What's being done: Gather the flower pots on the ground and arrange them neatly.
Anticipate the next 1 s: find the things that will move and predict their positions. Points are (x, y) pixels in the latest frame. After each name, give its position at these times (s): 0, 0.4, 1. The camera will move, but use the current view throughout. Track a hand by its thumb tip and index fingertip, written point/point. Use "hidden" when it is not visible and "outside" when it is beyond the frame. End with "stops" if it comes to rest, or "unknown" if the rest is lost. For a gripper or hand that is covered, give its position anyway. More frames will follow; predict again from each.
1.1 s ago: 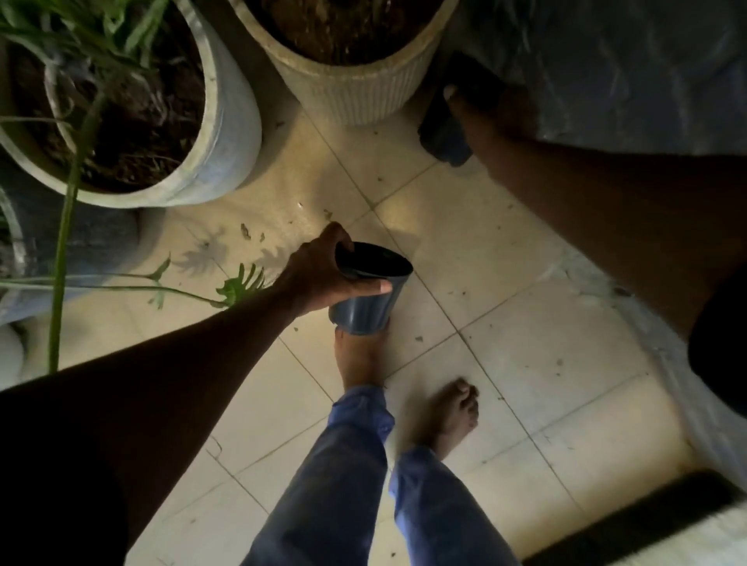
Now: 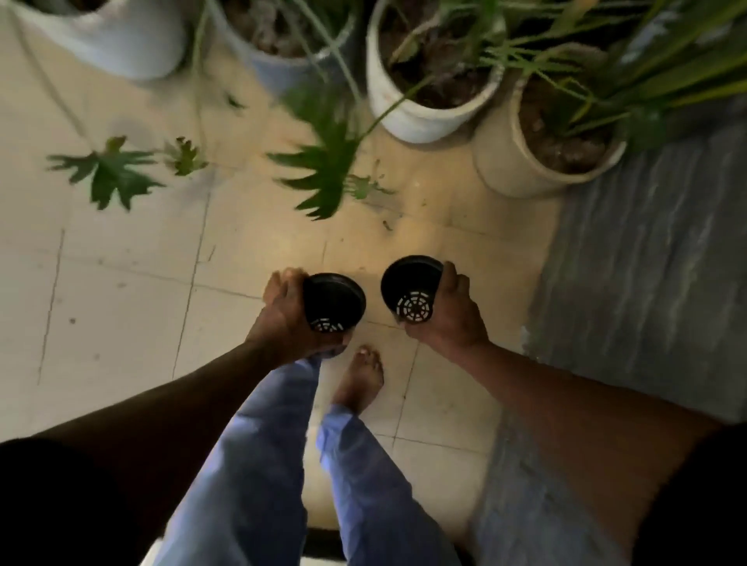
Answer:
small black plastic pot: (334, 303) (187, 365) outside
small black plastic pot: (412, 288) (239, 304) outside
left hand: (349, 341)/(313, 274) (212, 390)/(163, 356) outside
right hand: (400, 323)/(444, 261) (245, 344)/(258, 263) outside

